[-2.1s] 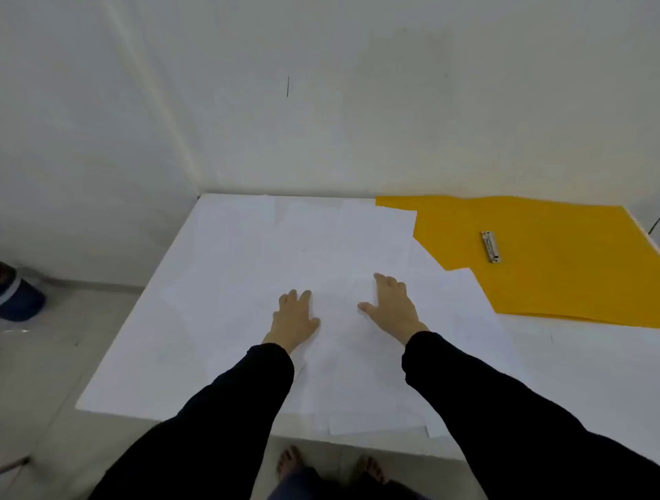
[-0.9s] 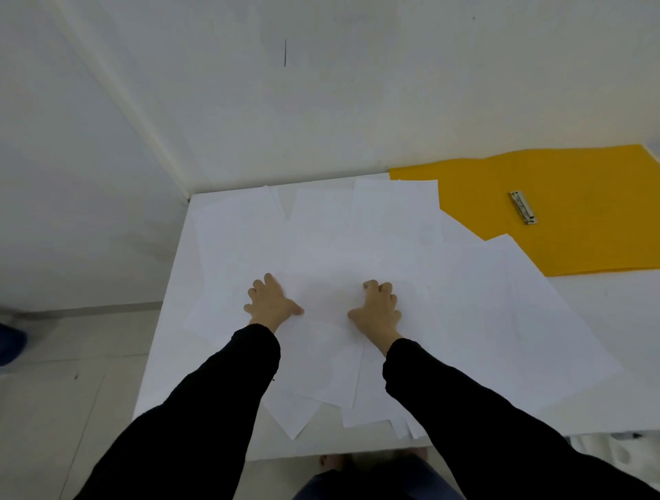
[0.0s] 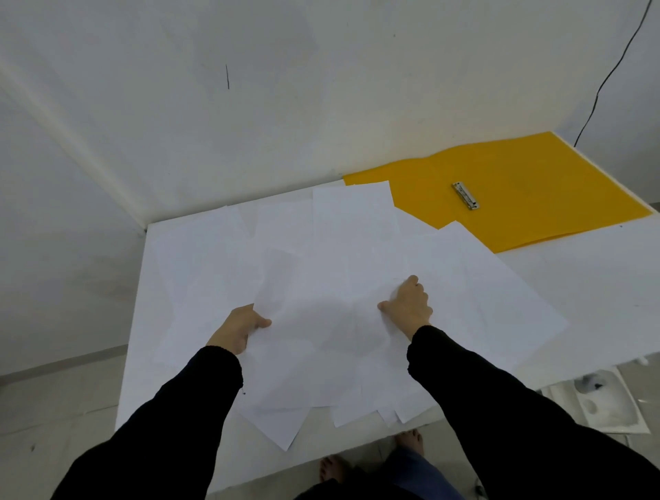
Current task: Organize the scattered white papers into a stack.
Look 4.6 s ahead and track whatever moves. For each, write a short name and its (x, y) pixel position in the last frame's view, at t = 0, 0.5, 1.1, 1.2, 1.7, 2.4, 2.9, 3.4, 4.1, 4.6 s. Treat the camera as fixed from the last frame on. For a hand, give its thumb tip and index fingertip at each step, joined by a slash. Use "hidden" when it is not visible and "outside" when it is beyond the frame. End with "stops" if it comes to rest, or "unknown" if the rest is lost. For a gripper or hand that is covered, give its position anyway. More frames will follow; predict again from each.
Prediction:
white paper stack: (301, 330) (301, 333) (261, 340) (256, 343) (276, 353) (257, 349) (185, 367) (205, 368) (218, 355) (212, 347)
white paper sheet: (361, 330) (351, 331) (362, 292) (361, 301) (292, 343) hidden hidden hidden hidden hidden
white paper sheet: hidden hidden hidden hidden hidden hidden (264, 306) (254, 302) (264, 265) (313, 233)
left hand: (269, 327)/(270, 315) (267, 336)/(267, 328) (226, 344)/(223, 344) (219, 349)/(216, 349) (229, 352)/(230, 350) (215, 343)/(212, 335) (153, 368)/(156, 362) (167, 368)/(165, 363) (183, 355)/(186, 348) (177, 348)/(182, 342)
right hand: (382, 305)/(405, 290) (390, 308)/(400, 298) (391, 267)/(394, 258) (385, 265)/(397, 253) (323, 316)/(324, 313) (304, 307)/(302, 304) (283, 318)/(301, 302) (272, 302)/(274, 300) (300, 258)/(289, 253) (359, 230)/(352, 228)

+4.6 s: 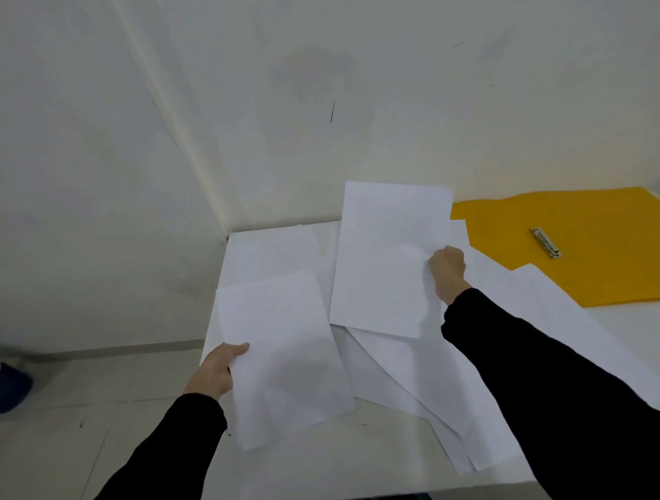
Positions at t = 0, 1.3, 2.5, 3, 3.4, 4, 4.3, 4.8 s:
white paper stack: (284, 356) (328, 371) (360, 367) (365, 363) (369, 352) (413, 335) (423, 335) (411, 333)
white paper sheet: (392, 260) (334, 365) hidden hidden hidden hidden hidden hidden
white paper sheet: hidden (431, 343) (448, 333) (447, 310) (452, 276) (451, 317) (438, 330) hidden
left hand: (251, 351)/(253, 346) (291, 331)/(304, 339) (326, 358)/(322, 362) (331, 354)/(319, 356) (333, 346)/(324, 348) (382, 322)/(377, 325) (395, 309)/(366, 324) (393, 326)/(345, 323)
right hand: (439, 262)/(434, 260) (372, 340)/(365, 336) (429, 332)/(457, 295) (445, 313)/(449, 292) (486, 268)/(482, 267) (471, 310)/(464, 306) (451, 318)/(443, 316) (486, 296)/(488, 306)

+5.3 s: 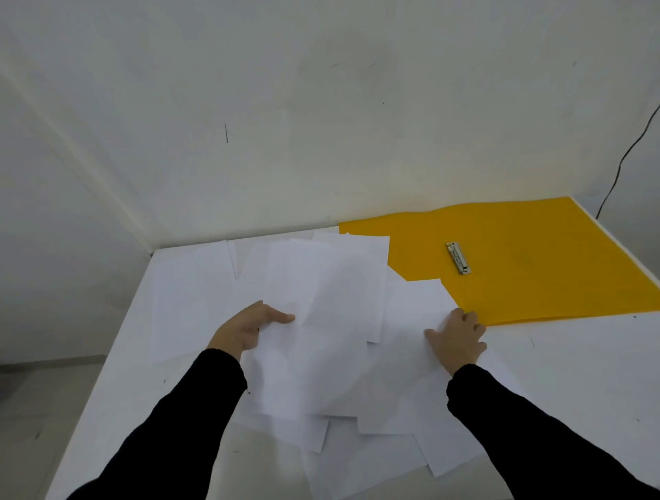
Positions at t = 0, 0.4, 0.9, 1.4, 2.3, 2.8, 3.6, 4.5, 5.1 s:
white paper stack: (315, 328) (316, 300) (348, 349) (337, 346) (362, 363) (358, 362) (344, 355) (313, 358) (352, 364)
white paper sheet: (410, 356) (410, 357) (409, 350) (456, 333) (374, 359) hidden hidden hidden hidden
white paper sheet: (454, 397) (454, 397) (454, 397) (454, 397) (454, 397) (453, 370) (452, 354) (440, 324) (358, 363)
left hand: (296, 323)/(292, 315) (292, 296)/(297, 287) (320, 338)/(289, 331) (306, 343)/(294, 337) (337, 328)/(319, 337) (329, 347)/(310, 338) (318, 339)/(294, 333) (284, 350)/(275, 350) (311, 317)/(321, 336)
right hand: (428, 332)/(456, 321) (432, 338)/(464, 327) (446, 331)/(453, 328) (493, 311)/(492, 308) (395, 323)/(394, 323) (424, 325)/(428, 311) (463, 315)/(471, 311) (476, 291)/(475, 286) (389, 320)/(393, 324)

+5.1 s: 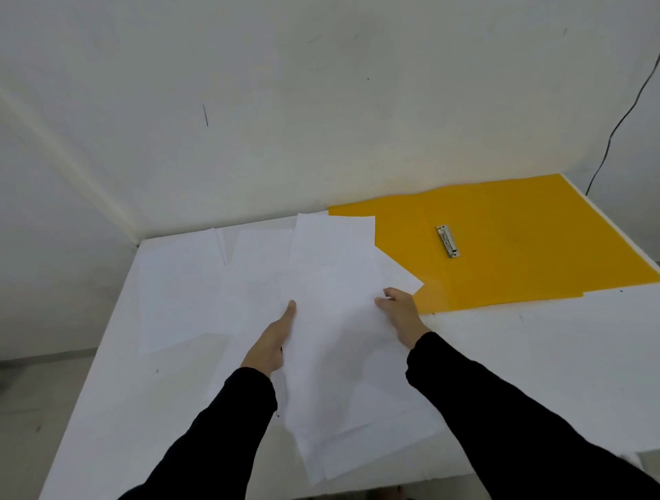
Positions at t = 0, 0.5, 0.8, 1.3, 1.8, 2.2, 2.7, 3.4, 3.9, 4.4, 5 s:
white paper stack: (342, 347) (314, 296) (303, 267) (300, 259) (317, 299) (309, 320) (309, 322) (310, 323) (334, 325) (343, 325) (338, 330)
white paper sheet: (336, 253) (336, 253) (336, 253) (336, 253) (336, 253) (336, 253) (331, 256) (404, 243) (375, 255) (347, 317) hidden
white paper sheet: (376, 418) (376, 418) (376, 418) (376, 418) (376, 418) (376, 418) (376, 418) (376, 418) (376, 418) (376, 418) (383, 389)
left hand: (300, 303)/(311, 321) (285, 294)/(283, 287) (278, 284)/(264, 262) (287, 288)/(274, 272) (291, 308)/(283, 302) (279, 332)/(277, 327) (280, 327)/(276, 322) (282, 330)/(279, 325) (307, 334)/(305, 329) (296, 306)/(305, 313) (318, 328)/(307, 330)
right hand: (378, 302)/(383, 306) (341, 271)/(351, 259) (340, 260)/(340, 242) (325, 273)/(327, 257) (343, 295)/(340, 294) (366, 284)/(381, 277) (355, 276)/(364, 273) (439, 262)/(438, 262) (412, 272)/(404, 276) (379, 302)/(375, 302) (380, 304)/(376, 311)

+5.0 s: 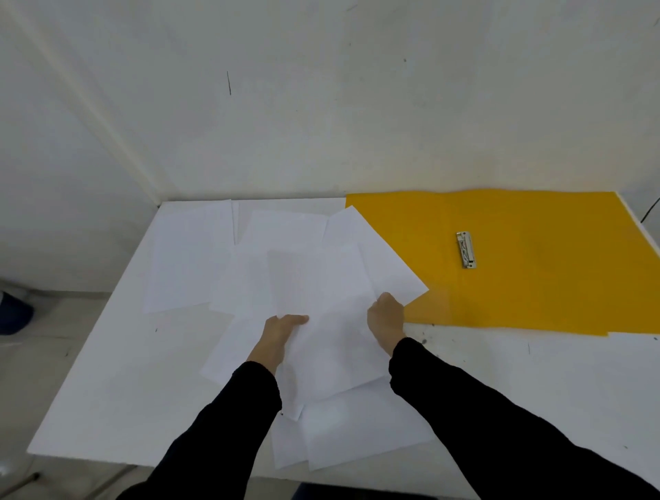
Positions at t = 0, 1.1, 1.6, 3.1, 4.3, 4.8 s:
white paper stack: (330, 325) (298, 349) (293, 355) (307, 342) (264, 349) (291, 349)
white paper sheet: (366, 392) (402, 345) (423, 318) (311, 340) hidden hidden
white paper sheet: hidden (337, 395) (337, 395) (337, 382) (367, 369) (380, 382)
left hand: (310, 320)/(299, 320) (276, 350)/(254, 347) (274, 353)/(242, 349) (275, 343)/(271, 338) (235, 340)/(228, 338) (261, 343)/(257, 339)
right hand: (380, 306)/(374, 311) (410, 306)/(417, 298) (450, 296)/(452, 294) (372, 317)/(374, 304) (372, 304)/(379, 299) (402, 309)/(404, 300)

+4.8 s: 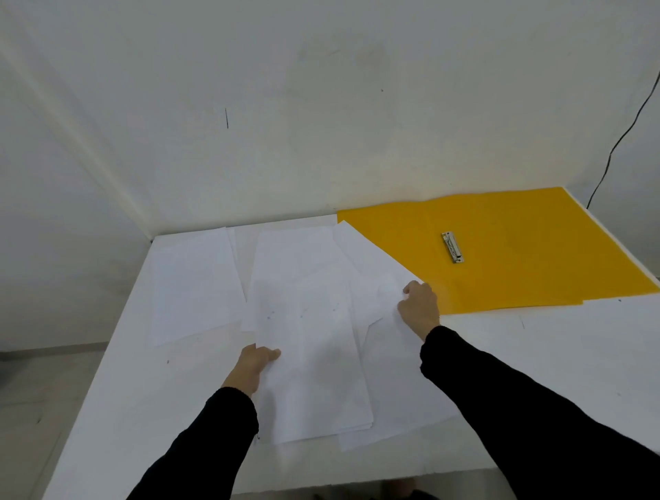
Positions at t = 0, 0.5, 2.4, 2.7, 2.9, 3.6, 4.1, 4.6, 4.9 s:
white paper stack: (309, 358) (310, 360) (283, 358) (315, 352) (327, 349) (305, 309) (294, 284) (289, 287) (270, 326)
white paper sheet: (351, 299) (334, 304) (373, 285) (340, 326) (334, 345) hidden hidden hidden hidden
left hand: (281, 356)/(275, 354) (279, 356)/(276, 356) (257, 360)/(247, 362) (281, 346)/(277, 353) (275, 324)/(285, 340) (285, 319)/(279, 312) (281, 299)/(262, 284) (272, 289)/(264, 280) (243, 331)/(240, 324)
right hand: (408, 304)/(407, 297) (360, 289)/(366, 275) (418, 274)/(416, 273) (381, 295)/(377, 289) (370, 300)/(361, 300) (334, 287)/(335, 281) (327, 287)/(320, 267) (314, 287)/(311, 283) (345, 308)/(363, 311)

